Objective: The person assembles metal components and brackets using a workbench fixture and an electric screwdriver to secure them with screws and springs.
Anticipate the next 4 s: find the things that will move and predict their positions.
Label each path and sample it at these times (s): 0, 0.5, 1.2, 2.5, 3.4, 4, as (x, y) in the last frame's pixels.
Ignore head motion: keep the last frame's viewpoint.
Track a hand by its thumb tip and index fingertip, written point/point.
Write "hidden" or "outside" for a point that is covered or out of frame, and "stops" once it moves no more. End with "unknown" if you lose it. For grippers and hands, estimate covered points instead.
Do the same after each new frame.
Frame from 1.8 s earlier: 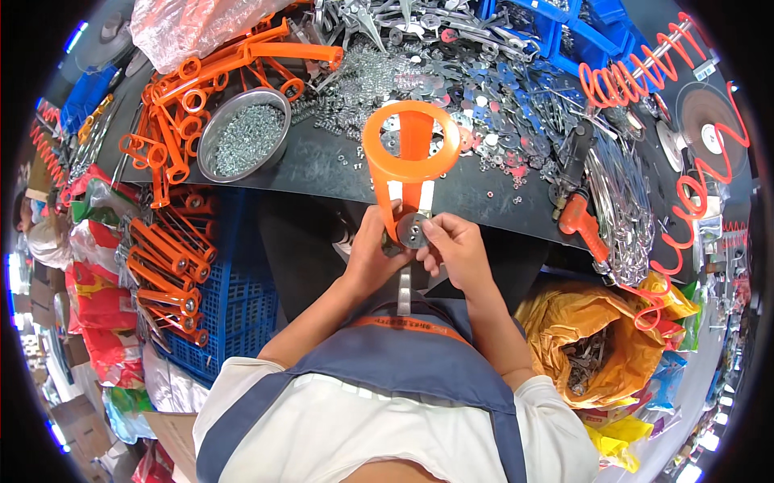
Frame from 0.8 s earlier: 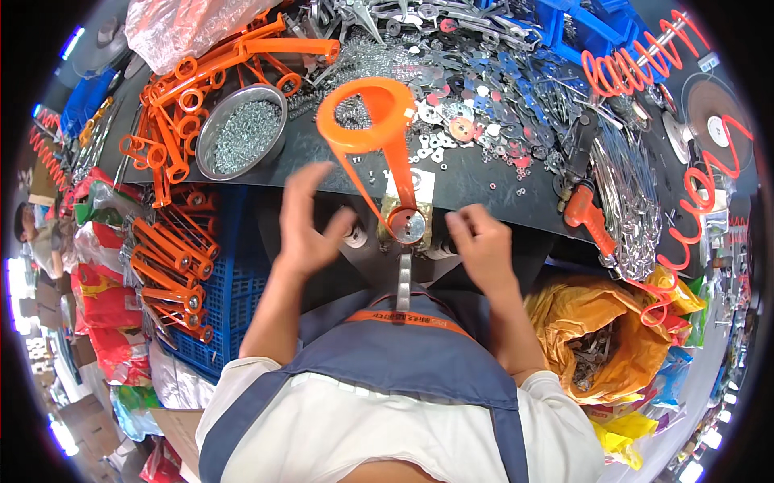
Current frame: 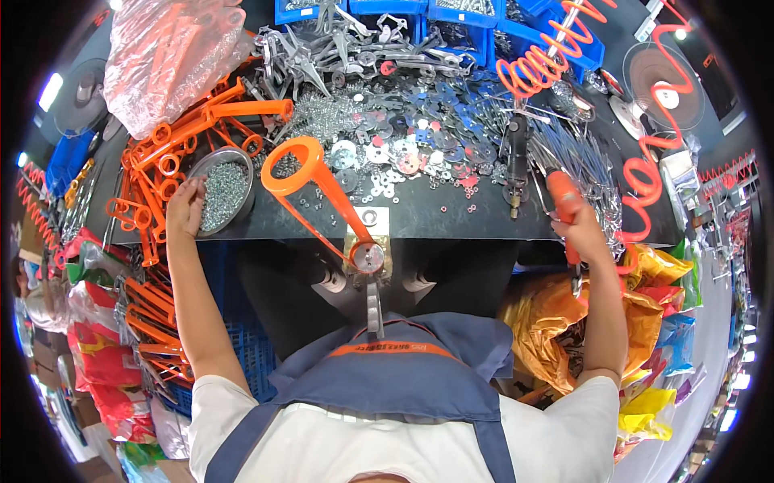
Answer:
orange caulking gun frame: (322, 199) (322, 199) (322, 199) (322, 199) (368, 203) (343, 207)
orange pistol-grip screwdriver: (565, 199) (482, 250) (497, 270) (471, 272) (388, 227) (460, 280)
left hand: (198, 182)/(201, 178) (242, 199)/(242, 183) (228, 220)/(235, 204) (360, 288)/(361, 278) (379, 279)/(379, 269) (328, 282)/(341, 289)
right hand: (559, 224)/(558, 200) (480, 297)/(462, 255) (486, 312)/(468, 273) (459, 311)/(445, 285) (419, 255)/(419, 246) (454, 324)/(437, 293)

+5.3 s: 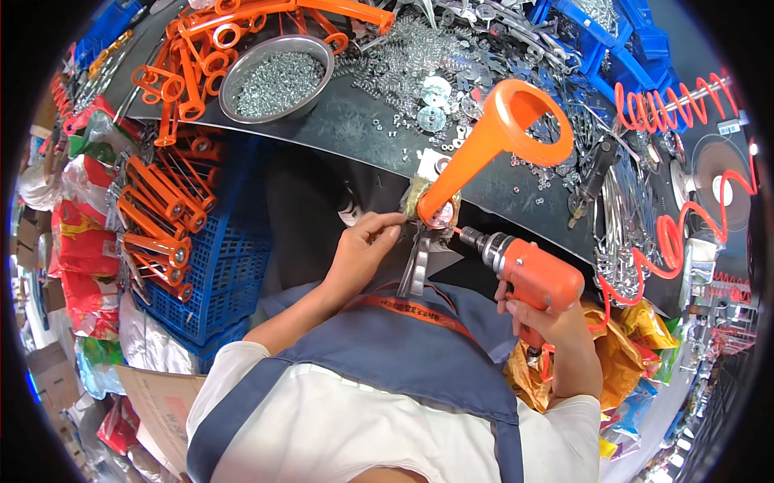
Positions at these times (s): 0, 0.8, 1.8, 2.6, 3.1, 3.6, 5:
orange caulking gun frame: (486, 151) (486, 151) (486, 151) (503, 169) (504, 167) (458, 158) (432, 138)
orange pistol-grip screwdriver: (536, 274) (520, 272) (511, 289) (513, 236) (561, 228) (579, 235) (590, 242)
left hand: (399, 228)/(403, 219) (412, 233)/(426, 242) (402, 222)/(405, 253) (438, 237)/(430, 192) (433, 229)/(426, 181) (409, 175)/(422, 123) (426, 183)/(454, 166)
right hand: (507, 308)/(504, 277) (509, 321)/(502, 282) (488, 322)/(480, 299) (512, 279)/(504, 243) (554, 276)/(543, 243) (586, 244)/(590, 228) (439, 169)/(449, 158)

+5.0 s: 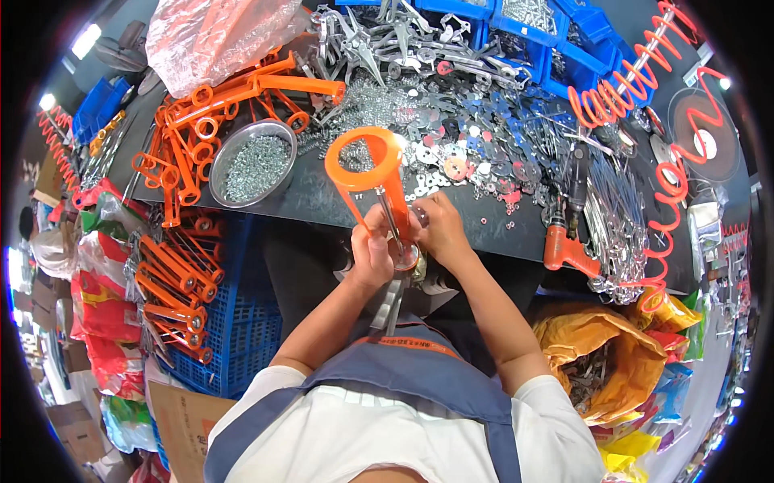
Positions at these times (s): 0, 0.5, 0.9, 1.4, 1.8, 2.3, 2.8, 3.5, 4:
orange caulking gun frame: (377, 197) (407, 183) (409, 189) (398, 188) (388, 183) (397, 181) (407, 181) (424, 189) (424, 184)
black straight pneumatic driver: (577, 181) (577, 181) (577, 181) (578, 171) (578, 181) (515, 186) outside (408, 20) (595, 22)
steel plunger rod: (391, 220) (408, 220) (411, 226) (404, 217) (398, 214) (405, 209) (411, 204) (419, 219) (419, 215)
metal plunger disc: (418, 216) (413, 206) (408, 196) (400, 180) (391, 181) (403, 174) (417, 173) (438, 194) (437, 184)
left hand: (375, 239)/(408, 215) (397, 229)/(419, 203) (395, 228)/(420, 209) (400, 239)/(418, 211) (415, 241)/(415, 224) (420, 237)/(419, 220) (426, 236)/(422, 224) (427, 241)/(428, 230) (425, 242)/(422, 230)
right hand: (405, 218)/(413, 206) (413, 199)/(412, 173) (420, 204)/(412, 181) (568, 182)/(572, 173) (553, 174)/(566, 156) (485, 189)/(497, 174) outside (361, 52)/(362, 48) outside

